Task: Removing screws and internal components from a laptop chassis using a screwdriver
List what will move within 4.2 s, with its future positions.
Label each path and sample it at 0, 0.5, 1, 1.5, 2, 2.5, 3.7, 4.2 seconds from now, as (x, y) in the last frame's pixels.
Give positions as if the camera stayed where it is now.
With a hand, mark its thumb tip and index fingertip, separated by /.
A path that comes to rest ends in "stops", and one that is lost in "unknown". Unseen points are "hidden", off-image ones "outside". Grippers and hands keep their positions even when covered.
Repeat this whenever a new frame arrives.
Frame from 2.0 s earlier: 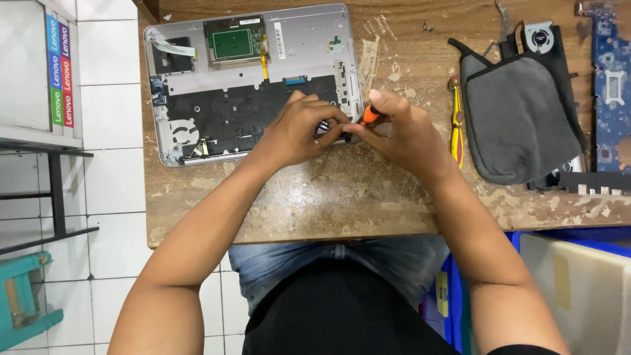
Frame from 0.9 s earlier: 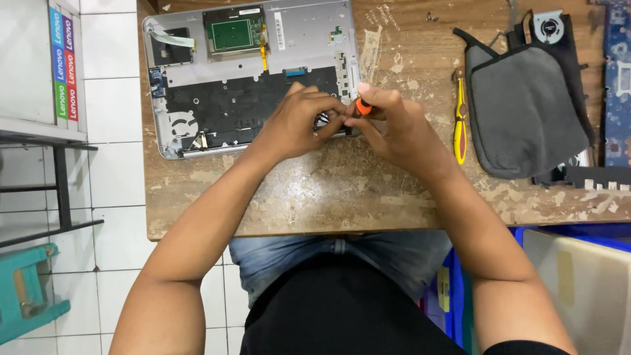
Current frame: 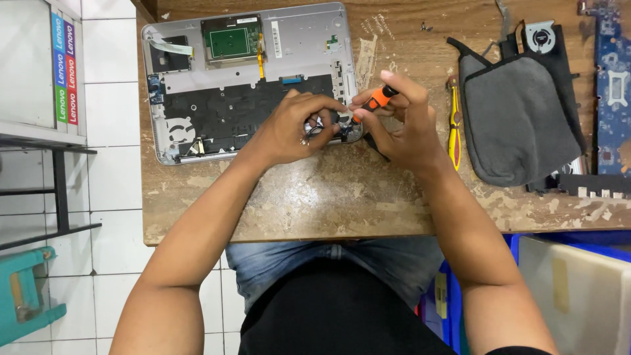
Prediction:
orange and black screwdriver: (373, 103) (375, 100) (378, 98) (378, 97) (367, 99) (359, 101) (387, 81) (386, 91)
left hand: (337, 132)/(344, 113) (324, 123)/(340, 111) (324, 122)/(339, 115) (333, 125)/(337, 122) (321, 127)/(339, 113) (324, 123)/(332, 117) (337, 131)/(330, 115) (334, 136)/(329, 134)
right hand: (360, 111)/(386, 72) (359, 111)/(386, 73) (363, 106)/(390, 69) (362, 105)/(391, 69) (355, 108)/(379, 67) (349, 109)/(367, 69) (380, 86)/(423, 38) (374, 88)/(399, 48)

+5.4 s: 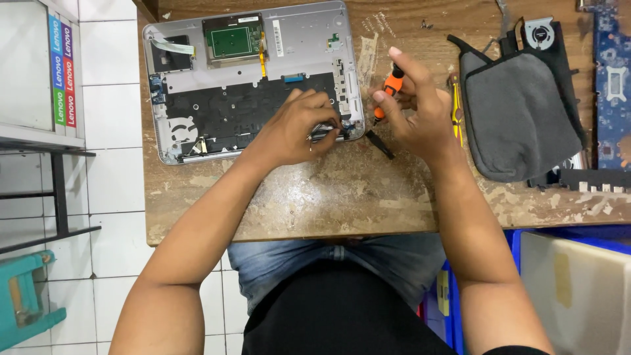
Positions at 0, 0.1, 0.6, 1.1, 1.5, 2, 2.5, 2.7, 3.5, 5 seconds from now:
long black plastic strip: hidden hidden hidden hidden hidden hidden hidden (262, 142) (246, 141) (233, 107)
left hand: (335, 135)/(338, 131) (339, 133)/(337, 128) (338, 132)/(338, 128) (330, 138)/(331, 136) (337, 145)/(334, 126) (282, 126)/(281, 122) (266, 131)/(274, 135) (263, 145)/(260, 138) (228, 144)/(234, 149) (241, 128)/(222, 114)
right hand: (376, 94)/(393, 57) (377, 94)/(392, 56) (375, 94)/(392, 57) (377, 97)/(388, 58) (374, 99)/(380, 63) (376, 97)/(376, 61) (376, 96)/(380, 65) stops

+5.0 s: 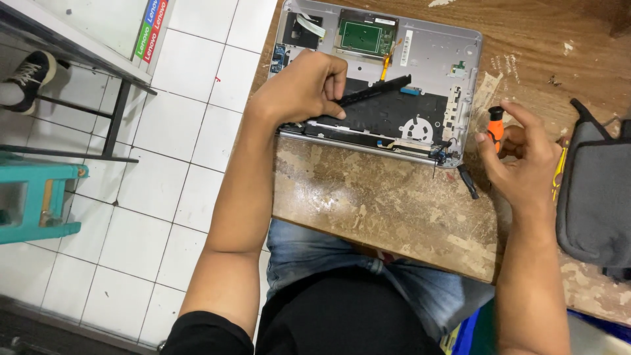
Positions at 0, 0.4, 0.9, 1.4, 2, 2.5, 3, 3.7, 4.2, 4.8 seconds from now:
orange and black screwdriver: (495, 130) (495, 130) (382, 163) (325, 112) (322, 104) (321, 109) (312, 117) (311, 119) (313, 115) (314, 112)
long black plastic strip: (347, 100) (347, 94) (340, 88) (333, 74) (329, 70) (326, 69) (325, 68) (329, 73) (326, 67) (310, 64)
left hand: (344, 121)/(335, 103) (350, 109)/(349, 90) (346, 91)/(338, 96) (333, 76)/(327, 75) (323, 72)/(319, 71) (326, 69)/(318, 67) (324, 72)/(318, 69) (328, 77)/(317, 72) (332, 72)/(317, 64) (321, 66)/(306, 63)
right hand: (483, 133)/(504, 105) (485, 132)/(507, 102) (367, 169)/(371, 154) (292, 128)/(308, 110) (291, 121)/(305, 105) (291, 124)/(303, 110) (290, 124)/(290, 127) (286, 124)/(290, 123) (291, 122)/(290, 114) (295, 119)/(292, 118)

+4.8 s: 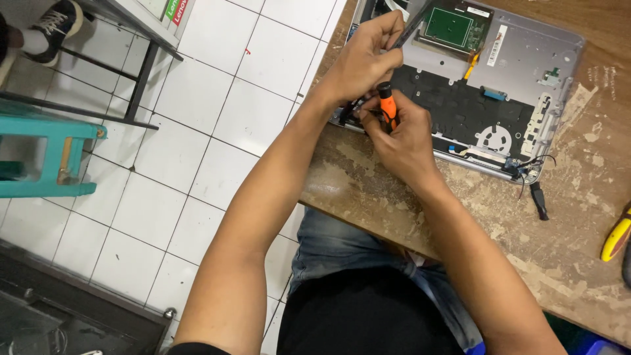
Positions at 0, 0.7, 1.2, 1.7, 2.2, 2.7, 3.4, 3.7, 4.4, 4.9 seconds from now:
orange and black screwdriver: (388, 106) (393, 101) (390, 105) (408, 108) (415, 140) (413, 153) (454, 102) (475, 127) (534, 129) (534, 129)
silver laptop chassis: (457, 81) (457, 81) (457, 81) (457, 81) (457, 81) (456, 85) (516, 37) stops
long black plastic strip: (391, 51) (371, 60) (369, 60) (362, 50) (384, 47) (349, 31) (408, 68) (431, 87) (527, 167) (550, 174)
short black plastic piece: (539, 201) (539, 201) (539, 201) (539, 201) (539, 201) (539, 201) (539, 201) (539, 201) (539, 201) (551, 197)
left hand: (402, 55)/(389, 50) (400, 20)/(398, 35) (395, 14)/(391, 28) outside/(371, 32) (404, 22)/(404, 30) (365, 10)/(345, 33) (423, 59)/(409, 66) (447, 84)/(436, 84) (545, 172)/(513, 183) (574, 176)/(553, 183)
right hand: (365, 111)/(362, 110) (366, 112)/(367, 110) (365, 117)/(365, 116) (377, 119)/(388, 108) (394, 147)/(417, 141) (409, 156)/(423, 155) (463, 103)/(461, 92) (470, 144)/(467, 127) (561, 193)/(587, 193) (557, 207)/(559, 195)

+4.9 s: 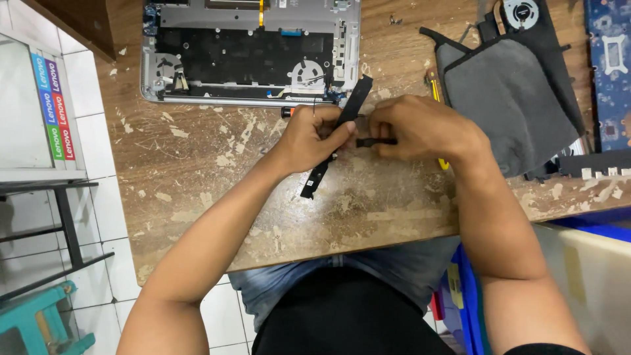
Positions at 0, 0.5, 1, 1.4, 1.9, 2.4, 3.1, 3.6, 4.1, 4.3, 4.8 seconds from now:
long black plastic strip: (337, 136) (324, 149) (312, 155) stops
short black plastic piece: (376, 142) (391, 79) (363, 105) (353, 108) (363, 107) (368, 103) (381, 95) (374, 108) (358, 121) (350, 119) (352, 110)
left hand: (354, 127)/(346, 140) (342, 136)/(360, 108) (342, 132)/(357, 111) (341, 131)/(358, 116) (342, 130)/(359, 116) (341, 131)/(356, 123) (342, 133)/(360, 124) (342, 133)/(360, 126) (337, 144)/(359, 128) (337, 145)/(359, 124) (343, 147)/(363, 109)
right hand: (379, 151)/(379, 137) (389, 92)/(378, 77) (349, 103)/(350, 98) (346, 122)/(348, 117) (346, 113)/(352, 108) (350, 100)/(362, 99) (365, 93)/(376, 95) (357, 108)/(369, 109) (344, 127)/(352, 123) (346, 134)/(356, 127) (344, 129)/(355, 123)

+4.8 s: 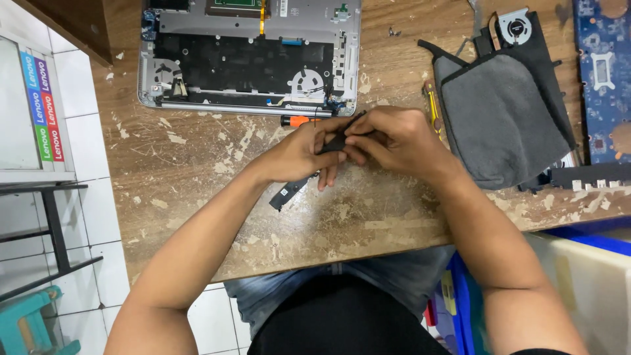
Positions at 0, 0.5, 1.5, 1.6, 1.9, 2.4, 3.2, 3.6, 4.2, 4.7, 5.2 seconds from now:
right hand: (346, 141)/(357, 136) (344, 136)/(351, 133) (344, 146)/(351, 144) (344, 143)/(352, 141) (349, 139)/(358, 138) (348, 135)/(356, 137) (343, 142)/(353, 139) (343, 141)/(352, 141) (343, 145)/(351, 146) (347, 133)/(358, 134) (352, 126)/(362, 125)

